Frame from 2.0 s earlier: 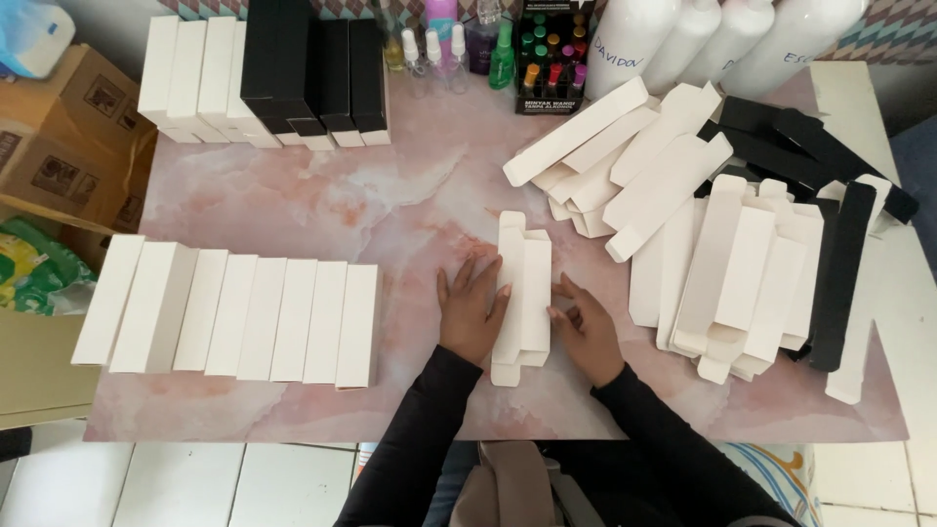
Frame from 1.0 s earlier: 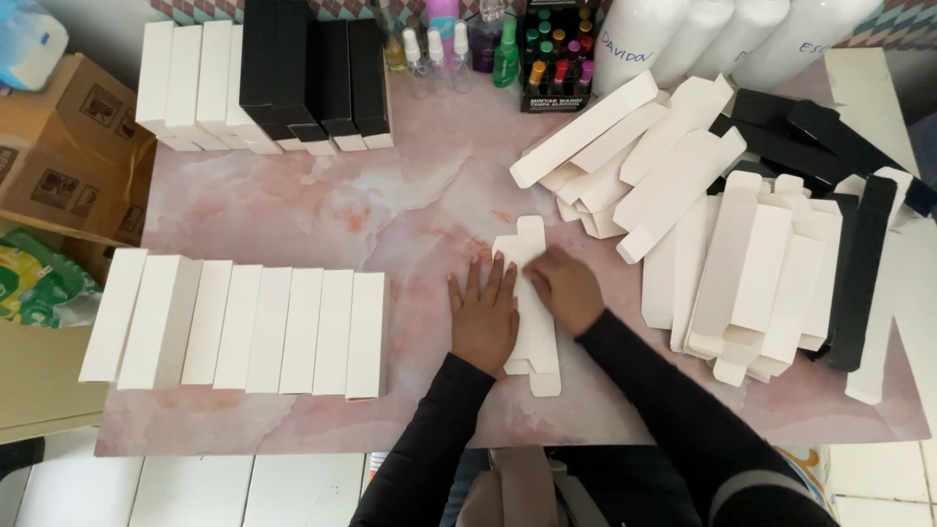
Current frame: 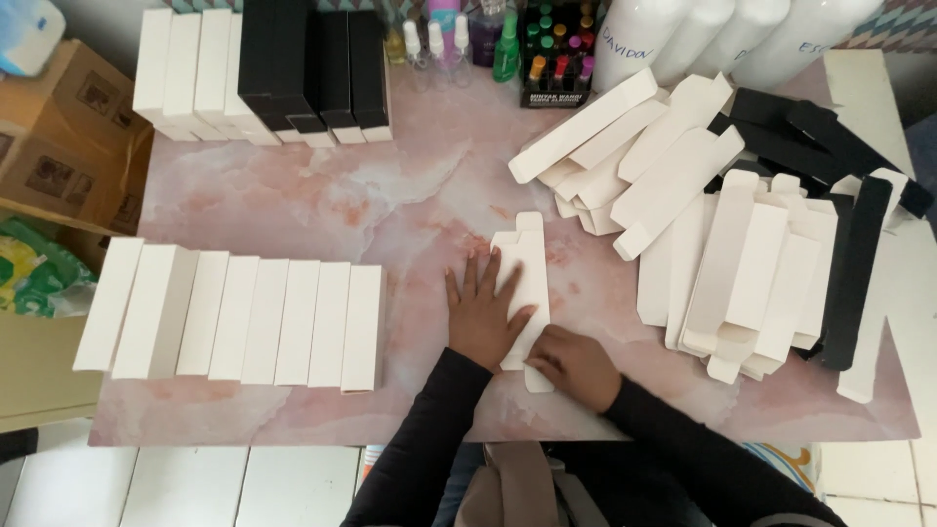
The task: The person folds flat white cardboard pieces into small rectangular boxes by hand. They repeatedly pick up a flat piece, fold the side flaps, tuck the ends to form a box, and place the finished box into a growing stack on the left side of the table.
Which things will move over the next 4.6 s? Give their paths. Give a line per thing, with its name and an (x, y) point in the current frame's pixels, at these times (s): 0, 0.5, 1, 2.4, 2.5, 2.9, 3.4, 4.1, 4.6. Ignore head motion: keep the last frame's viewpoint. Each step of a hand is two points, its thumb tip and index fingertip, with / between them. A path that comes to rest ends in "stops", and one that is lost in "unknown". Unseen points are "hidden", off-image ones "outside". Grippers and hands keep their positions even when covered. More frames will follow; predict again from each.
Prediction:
right hand: (529, 360)/(535, 357) (542, 241)/(552, 239) (556, 331)/(557, 325) (535, 320)/(523, 310) (539, 308)/(531, 304) (528, 247)/(534, 250) (531, 356)/(535, 355) (552, 253)/(560, 253) (560, 365)/(564, 368)

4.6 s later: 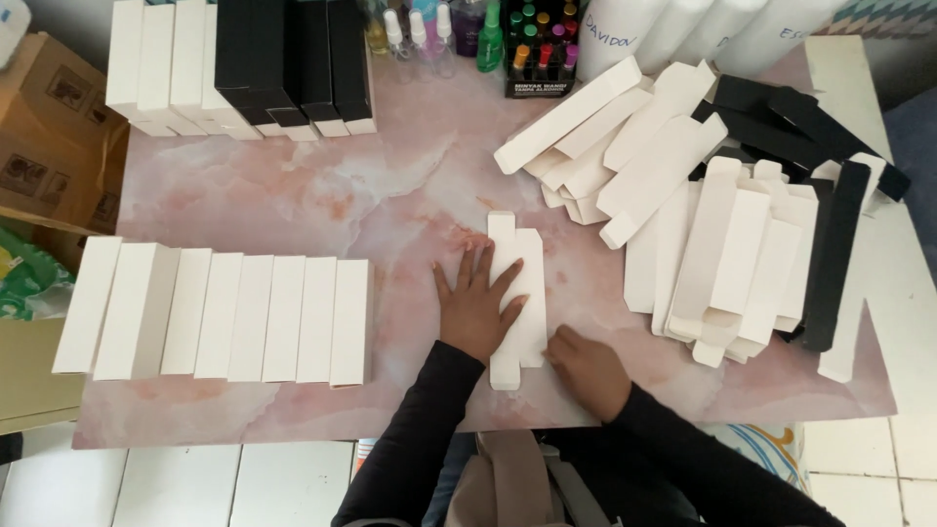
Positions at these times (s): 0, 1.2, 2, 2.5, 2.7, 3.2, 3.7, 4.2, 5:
white cardboard box: (517, 299) (530, 278) (525, 274) (527, 280) (528, 280) (528, 282) (536, 290) (517, 239) (539, 255)
left hand: (524, 294)/(520, 260) (532, 287)/(501, 221) (526, 234)/(519, 218) (529, 245)/(508, 197) (526, 243)/(513, 228) (512, 226)/(511, 204) (522, 234)/(522, 223) (500, 216)/(503, 203) (526, 254)/(522, 201)
right hand: (549, 354)/(554, 356) (555, 264)/(543, 243) (543, 221)/(543, 206) (547, 222)/(541, 236) (546, 222)/(542, 233) (547, 222)/(542, 225) (543, 228)/(542, 232) (575, 199)/(571, 211) (558, 215)/(560, 179)

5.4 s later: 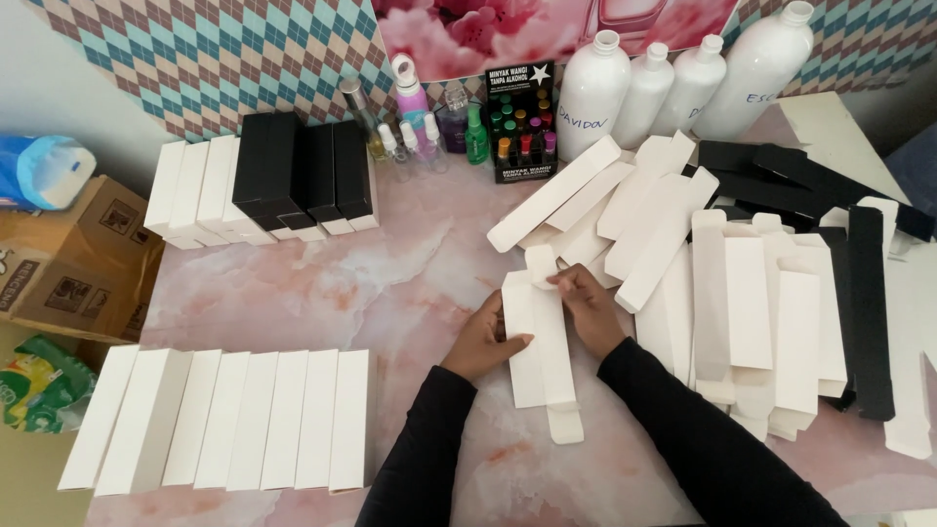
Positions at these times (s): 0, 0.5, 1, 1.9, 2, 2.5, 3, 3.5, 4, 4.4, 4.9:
white cardboard box: (539, 343) (540, 353) (535, 356) (525, 358) (526, 358) (498, 274) (531, 334) (539, 340) (539, 343) (539, 342) (544, 358)
left hand: (529, 338)/(527, 290) (522, 308)/(514, 289) (512, 303)/(515, 299) (523, 314)/(514, 300) (523, 314)/(514, 300) (492, 293)/(493, 282) (524, 326)/(504, 270) (528, 338)/(512, 283) (534, 339)/(531, 299) (532, 336)/(533, 300) (521, 317)/(504, 277)
right hand: (564, 279)/(557, 286) (543, 297)/(545, 280) (538, 294)/(542, 296) (538, 304)/(544, 302) (537, 304)/(543, 301) (531, 303)/(548, 288) (545, 294)/(543, 265) (550, 292)/(558, 278) (563, 279)/(569, 275) (546, 289)/(545, 288) (537, 303)/(538, 299)

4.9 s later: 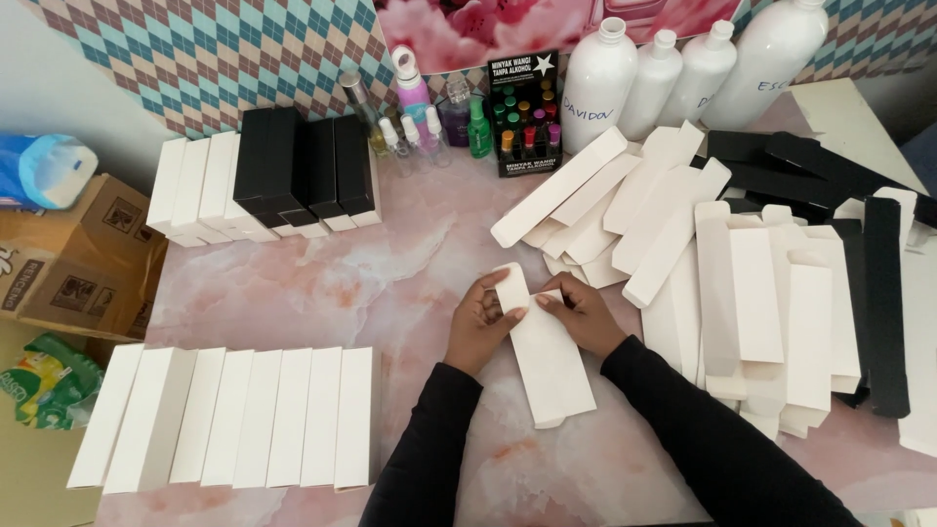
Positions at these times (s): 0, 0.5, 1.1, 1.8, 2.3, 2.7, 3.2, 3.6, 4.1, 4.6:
white cardboard box: (548, 354) (550, 354) (553, 351) (528, 317) (535, 317) (545, 304) (535, 287) (500, 269) (505, 289) (520, 329)
left hand: (524, 313)/(506, 272) (522, 304)/(520, 304) (535, 313)/(536, 312) (494, 293)/(471, 276) (505, 294)/(510, 276) (561, 364)/(511, 264) (545, 332)/(525, 273) (519, 312)/(513, 301) (509, 305)/(472, 256) (486, 303)/(508, 274)
right hand: (541, 299)/(541, 295) (544, 292)/(546, 293) (545, 289)/(549, 295) (544, 302)/(544, 297) (544, 290)/(549, 289) (560, 317)/(548, 266) (549, 322)/(548, 281) (538, 307)/(531, 280) (553, 297)/(534, 277) (531, 311)/(539, 261)

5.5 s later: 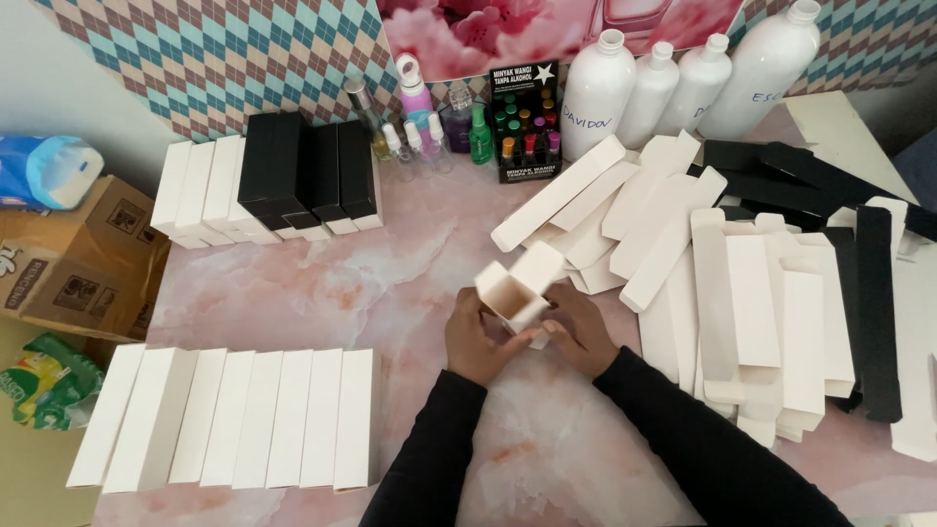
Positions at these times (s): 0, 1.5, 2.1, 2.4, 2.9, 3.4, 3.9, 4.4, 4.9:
white cardboard box: (517, 299) (517, 404) (511, 404) (507, 386) (451, 343) (503, 360) (503, 370) (505, 363) (496, 376)
left hand: (536, 335)/(492, 302) (511, 414)/(501, 385) (514, 414)/(498, 404) (494, 420)/(497, 397) (420, 361)/(425, 329) (519, 386)/(474, 356) (534, 394)/(479, 367) (530, 395)/(474, 364) (526, 399)/(474, 371)
right hand: (543, 324)/(538, 296) (516, 414)/(539, 388) (523, 415)/(513, 406) (514, 408)/(510, 394) (496, 397)/(518, 378) (508, 392)/(516, 341) (518, 366)/(534, 316) (510, 308)/(507, 305) (504, 370)/(495, 329)

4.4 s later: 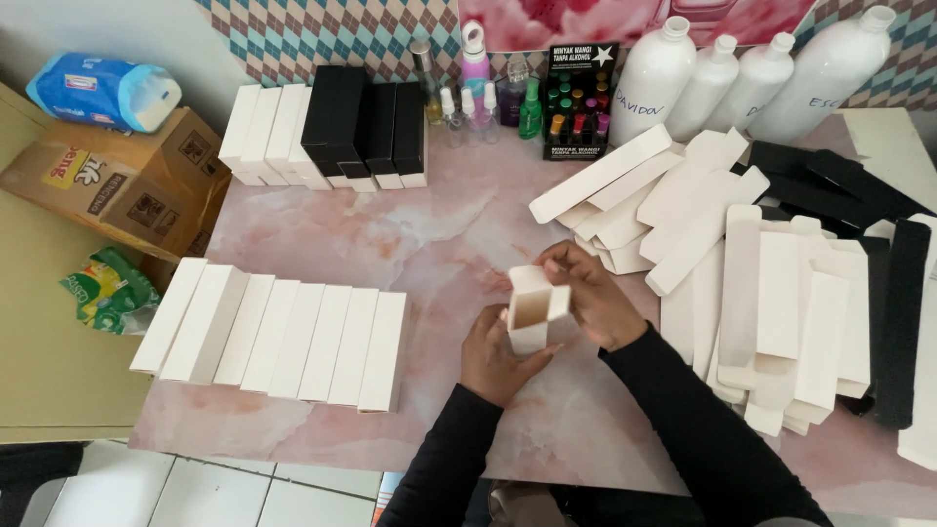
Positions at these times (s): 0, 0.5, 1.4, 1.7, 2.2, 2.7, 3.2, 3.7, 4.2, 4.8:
left hand: (553, 349)/(507, 309) (549, 351)/(508, 312) (541, 348)/(500, 321) (543, 349)/(510, 323) (541, 348)/(515, 325) (515, 319)/(469, 269) (520, 330)/(511, 285) (544, 363)/(524, 286) (513, 307)/(508, 272) (535, 346)/(525, 292)
right hand: (546, 264)/(543, 263) (533, 319)/(530, 282) (529, 352)/(527, 312) (534, 332)/(532, 322) (531, 342)/(531, 330) (531, 306)/(546, 247) (562, 262)/(565, 277) (524, 315)/(538, 254) (530, 302)/(547, 241) (560, 262)/(563, 276)

